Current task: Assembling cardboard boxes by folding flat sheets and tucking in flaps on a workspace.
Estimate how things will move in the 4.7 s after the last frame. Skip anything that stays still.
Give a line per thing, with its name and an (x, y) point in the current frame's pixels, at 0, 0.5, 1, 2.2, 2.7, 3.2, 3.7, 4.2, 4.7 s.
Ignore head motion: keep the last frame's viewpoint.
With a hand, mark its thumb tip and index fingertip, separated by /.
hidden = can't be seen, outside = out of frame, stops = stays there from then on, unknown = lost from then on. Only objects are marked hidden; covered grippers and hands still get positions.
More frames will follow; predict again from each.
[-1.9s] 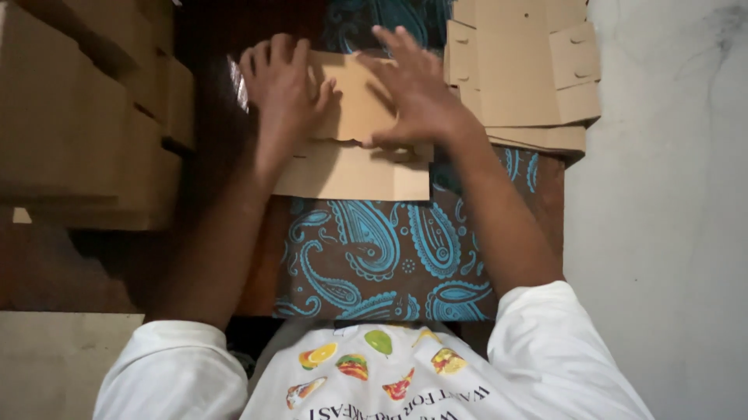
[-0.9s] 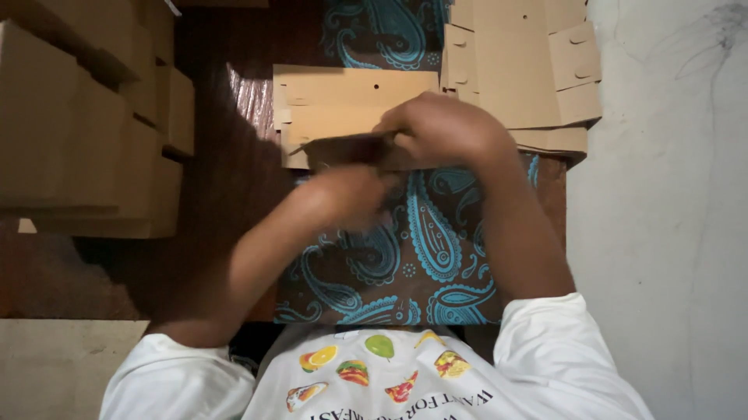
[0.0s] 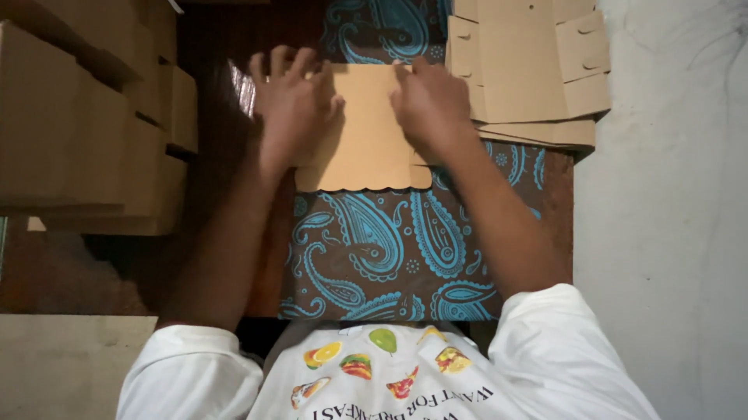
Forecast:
brown die-cut cardboard box blank: (365, 126) (364, 125) (367, 85) (364, 172) (355, 180) stops
left hand: (340, 96)/(329, 79) (312, 74)/(316, 68) (352, 116)/(337, 133) (287, 113)/(304, 124) (374, 137)/(359, 88) (372, 136)/(358, 102) (329, 101)/(322, 106) (324, 99)/(323, 102) (334, 106)/(323, 99)
right hand: (394, 89)/(399, 64) (373, 198)/(313, 119) (425, 54)/(398, 35) (388, 254)/(393, 252) (381, 121)/(393, 110) (365, 99)/(366, 97) (396, 100)/(403, 95) (394, 93)/(394, 84) (393, 94)/(394, 85)

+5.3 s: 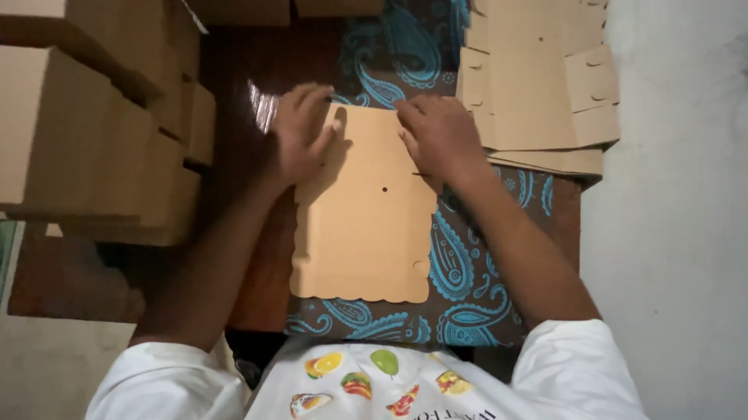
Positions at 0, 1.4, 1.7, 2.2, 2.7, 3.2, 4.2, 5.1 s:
brown die-cut cardboard box blank: (366, 198) (363, 204) (363, 191) (367, 99) (361, 150) (369, 144) (374, 152) (374, 149)
left hand: (336, 125)/(333, 95) (322, 139)/(337, 105) (300, 106)/(305, 104) (235, 104)/(239, 68) (314, 137)/(325, 133) (317, 148)/(315, 151) (333, 93)/(330, 60) (353, 96)/(342, 64)
right hand: (402, 128)/(398, 110) (377, 188)/(367, 132) (407, 127)/(403, 117) (431, 169)/(416, 161) (372, 234)/(383, 213) (432, 117)/(424, 110) (409, 84)/(411, 35) (390, 86)/(406, 56)

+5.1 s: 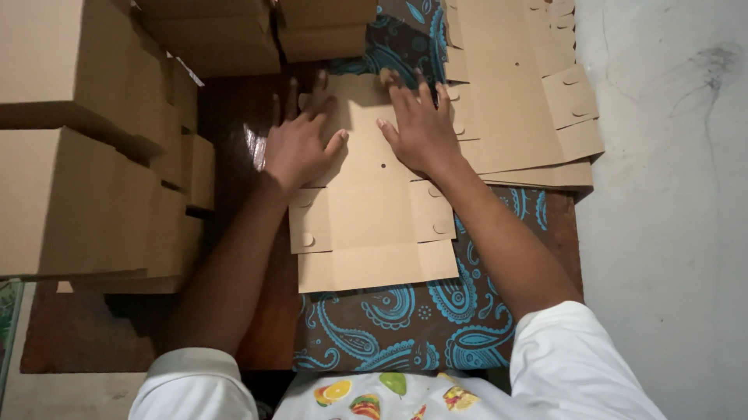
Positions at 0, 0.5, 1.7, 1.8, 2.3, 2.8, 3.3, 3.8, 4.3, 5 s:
brown die-cut cardboard box blank: (369, 178) (370, 179) (375, 183) (375, 183) (374, 182) (371, 182) (374, 180) (380, 168) stops
left hand: (345, 131)/(333, 102) (343, 132)/(330, 97) (334, 162)/(344, 137) (327, 152)/(344, 136) (334, 143)/(337, 128) (304, 176)/(301, 148) (311, 170)/(305, 165) (347, 178)/(351, 168) (344, 162)/(349, 159) (317, 198)/(317, 153)
right hand: (380, 119)/(393, 89) (373, 120)/(392, 79) (407, 145)/(402, 112) (412, 140)/(400, 121) (412, 140)/(401, 141) (426, 165)/(424, 125) (426, 168)/(436, 154) (416, 160)/(409, 155) (416, 158)/(412, 142) (451, 193)/(458, 160)

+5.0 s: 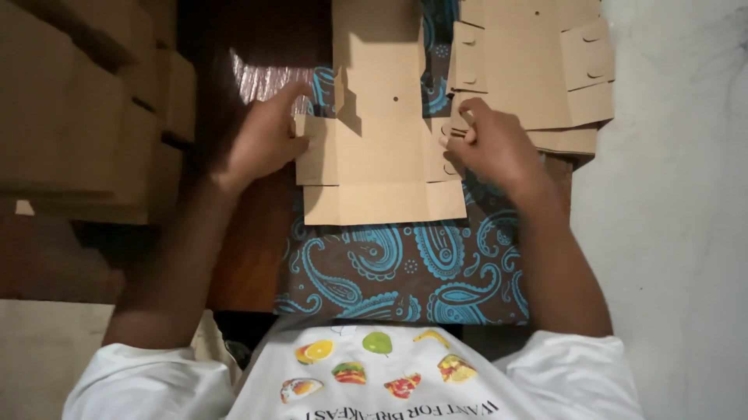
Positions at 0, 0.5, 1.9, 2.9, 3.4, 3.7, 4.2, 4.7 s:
left hand: (308, 141)/(311, 90) (340, 147)/(344, 138) (313, 194)/(302, 180) (372, 236)/(376, 216) (346, 174)/(348, 152) (372, 60)/(359, 49) (357, 73)/(314, 85) (387, 72)/(363, 23)
right hand: (452, 146)/(463, 112) (440, 138)/(439, 116) (441, 195)/(447, 180) (399, 214)/(401, 200) (410, 168)/(408, 143) (385, 59)/(402, 49) (399, 71)/(423, 33) (394, 47)/(427, 2)

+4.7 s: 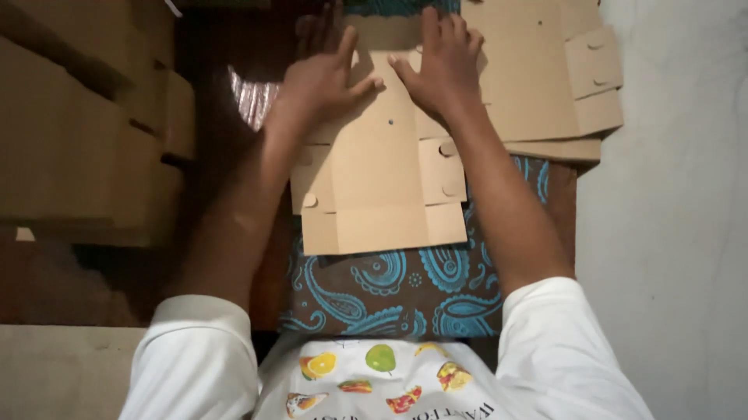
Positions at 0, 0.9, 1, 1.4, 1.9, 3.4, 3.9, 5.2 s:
left hand: (385, 85)/(358, 36) (406, 73)/(405, 30) (411, 74)/(402, 26) (403, 92)/(414, 31) (404, 96)/(422, 45) (414, 95)/(424, 42) (405, 101)/(428, 48) (411, 91)/(421, 44)
right hand: (390, 59)/(422, 14) (409, 56)/(413, 20) (418, 48)/(412, 31) (430, 45)/(413, 41) (451, 38)/(435, 35) (419, 40)/(424, 28) (421, 46)/(422, 39) (419, 40)/(430, 38)

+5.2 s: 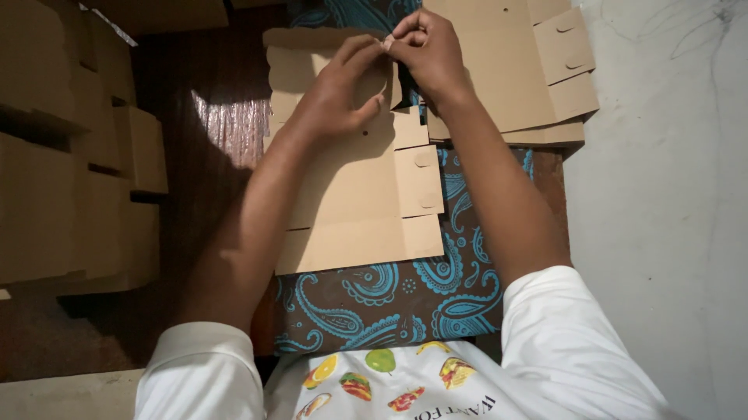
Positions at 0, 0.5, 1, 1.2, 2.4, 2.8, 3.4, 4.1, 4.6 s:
left hand: (382, 96)/(386, 46) (375, 89)/(384, 64) (300, 40)/(303, 25) (276, 72)/(258, 21) (281, 37)/(278, 30) (289, 41)/(289, 33) (302, 69)/(299, 62) (268, 58)/(261, 41) (273, 57)/(278, 37)
right hand: (385, 41)/(395, 38) (386, 45)/(388, 41) (390, 48)/(394, 46) (392, 44)/(394, 48) (310, 121)/(305, 101) (310, 121)/(289, 83) (306, 87)/(292, 29) (311, 96)/(291, 48) (312, 101)/(289, 58)

